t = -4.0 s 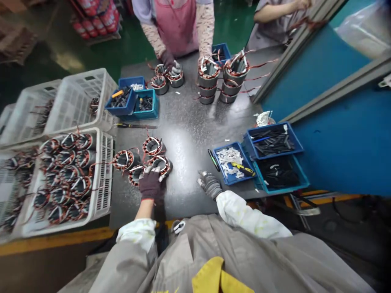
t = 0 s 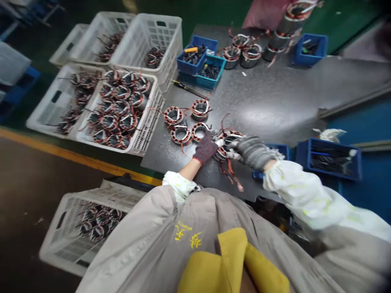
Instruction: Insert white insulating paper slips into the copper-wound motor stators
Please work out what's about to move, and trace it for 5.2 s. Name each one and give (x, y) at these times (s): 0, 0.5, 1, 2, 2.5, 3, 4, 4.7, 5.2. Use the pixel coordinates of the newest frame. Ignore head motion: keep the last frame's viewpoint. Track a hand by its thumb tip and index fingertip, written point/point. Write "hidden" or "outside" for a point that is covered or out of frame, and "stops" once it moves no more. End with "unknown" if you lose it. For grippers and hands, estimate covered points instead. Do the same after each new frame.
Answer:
copper-wound motor stator: (229, 144) (235, 143) (228, 146) (233, 143) (258, 143) (253, 141) (248, 143) stops
black insulating sleeve: hidden hidden hidden hidden hidden hidden (258, 137) (257, 138) (247, 140)
left hand: (224, 142)/(219, 134) (222, 141)/(216, 132) (225, 144)/(218, 137) (223, 138)/(223, 130) (245, 138)/(244, 130) (242, 141)/(238, 129) (235, 136)/(236, 133) stops
right hand: (224, 153)/(229, 151) (247, 129)/(238, 131) (233, 133)/(235, 138) unknown

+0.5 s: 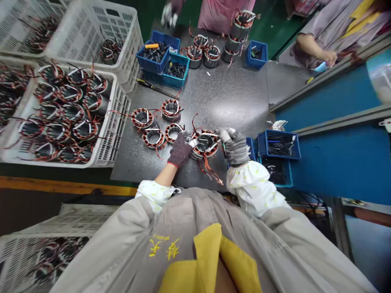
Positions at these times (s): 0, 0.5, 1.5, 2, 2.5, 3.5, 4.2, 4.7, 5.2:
black insulating sleeve: hidden hidden hidden hidden hidden (227, 135) (226, 135) (218, 137) (220, 138)
left hand: (195, 141)/(189, 134) (198, 144)/(191, 138) (195, 139)/(195, 131) (215, 137)/(213, 129) (213, 140)/(208, 128) (206, 135)/(206, 132) stops
right hand: (215, 129)/(208, 131) (204, 133)/(207, 138) unknown

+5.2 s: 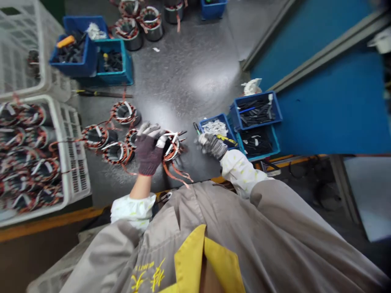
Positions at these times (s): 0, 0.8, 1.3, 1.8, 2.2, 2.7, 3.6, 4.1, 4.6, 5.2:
black insulating sleeve: hidden hidden hidden hidden hidden hidden (243, 110) (186, 128) (183, 127) (177, 132)

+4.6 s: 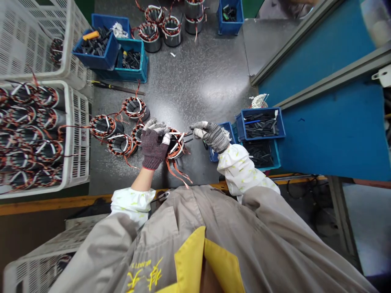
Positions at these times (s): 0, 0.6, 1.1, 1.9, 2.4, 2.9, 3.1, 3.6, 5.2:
copper-wound motor stator: (173, 143) (173, 144) (172, 144) (169, 144) (152, 153) (139, 160) stops
left hand: (166, 134)/(166, 132) (167, 135)/(167, 132) (170, 134)/(167, 132) (183, 154)/(176, 152) unknown

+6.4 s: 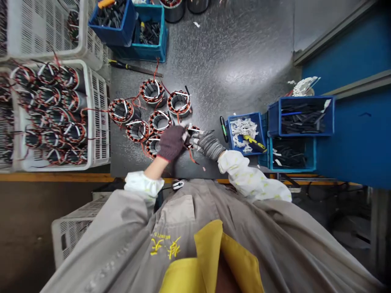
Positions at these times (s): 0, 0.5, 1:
copper-wound motor stator: (193, 138) (192, 138) (201, 143)
right hand: (193, 146)/(190, 143) (190, 146)/(193, 141) (213, 137)/(209, 142)

